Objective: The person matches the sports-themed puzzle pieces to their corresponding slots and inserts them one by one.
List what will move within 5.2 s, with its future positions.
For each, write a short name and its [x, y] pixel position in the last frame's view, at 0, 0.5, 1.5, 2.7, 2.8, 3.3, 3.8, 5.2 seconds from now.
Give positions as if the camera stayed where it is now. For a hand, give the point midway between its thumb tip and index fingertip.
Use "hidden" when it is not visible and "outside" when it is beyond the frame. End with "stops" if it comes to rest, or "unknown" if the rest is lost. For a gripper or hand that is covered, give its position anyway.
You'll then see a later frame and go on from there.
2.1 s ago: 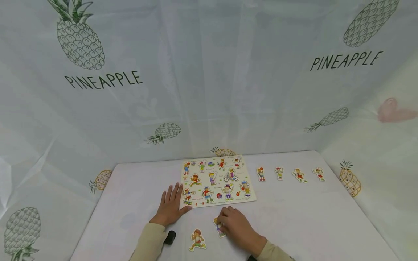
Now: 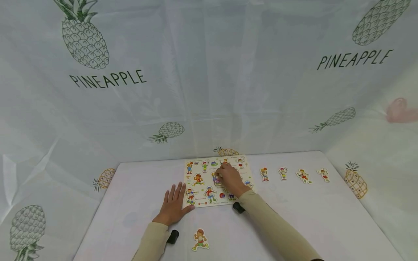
puzzle piece of a runner in green shorts: [201, 239] [201, 239] [201, 239] [201, 239] [201, 239] [201, 239] [200, 241] [202, 185]
right hand: [217, 180] [215, 179] [216, 182] [206, 229] [205, 233] [201, 245] [198, 245] [202, 186]

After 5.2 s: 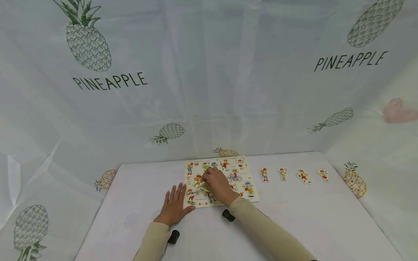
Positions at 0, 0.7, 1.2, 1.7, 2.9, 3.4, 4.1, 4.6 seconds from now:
right hand: [202, 186] [198, 181] [197, 181] [198, 182] [257, 176] [269, 176] [267, 177] [264, 173]

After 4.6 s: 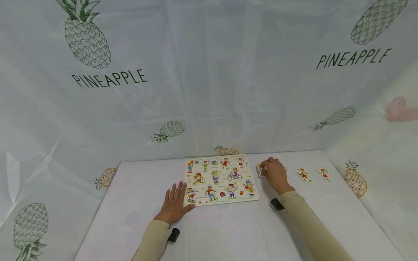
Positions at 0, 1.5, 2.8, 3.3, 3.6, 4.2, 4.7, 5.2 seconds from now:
puzzle piece of a red-haired child with a ball: [261, 170] [227, 168] [200, 169] [195, 167] [193, 167] stops
right hand: [264, 171] [227, 171] [199, 171] [194, 169] [192, 170] [189, 169] [189, 169] [196, 167]

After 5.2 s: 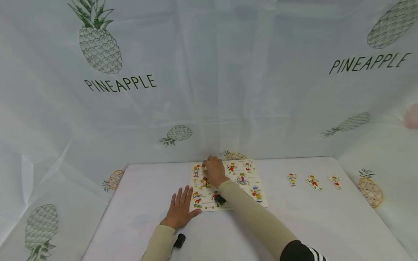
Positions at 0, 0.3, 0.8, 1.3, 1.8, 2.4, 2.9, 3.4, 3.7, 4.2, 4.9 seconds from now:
puzzle piece of a child with raised arm: [293, 179] [293, 179] [293, 179] [293, 179] [293, 179] [293, 179] [294, 179] [291, 179] [283, 179] [266, 176] [234, 175]
right hand: [203, 171] [217, 171] [243, 172] [270, 174] [291, 178] [296, 182] [296, 182] [294, 181] [286, 179] [268, 177] [234, 174]

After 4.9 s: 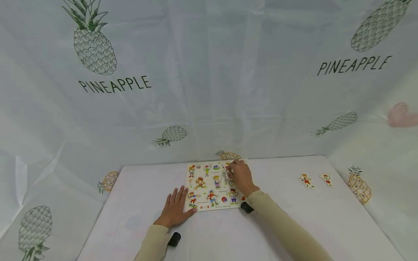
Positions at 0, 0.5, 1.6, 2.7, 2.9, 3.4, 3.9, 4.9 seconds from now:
puzzle piece of a child with raised arm: [228, 174] [215, 172] [207, 169] stops
right hand: [228, 174] [215, 172] [206, 170] [249, 172] [263, 173] [294, 179] [302, 184] [310, 182]

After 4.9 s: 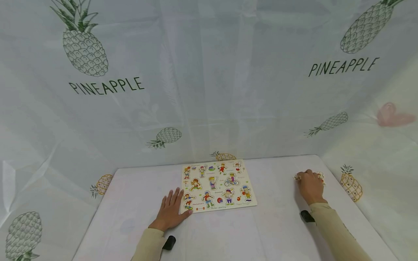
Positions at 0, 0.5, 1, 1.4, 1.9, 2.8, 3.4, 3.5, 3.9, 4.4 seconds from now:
puzzle piece of a soccer player in red: [300, 178] [301, 178] [291, 176] [272, 173] [244, 172] [223, 168] stops
right hand: [304, 181] [306, 181] [296, 177] [274, 174] [247, 171] [225, 169] [223, 169] [222, 168] [224, 168] [246, 168]

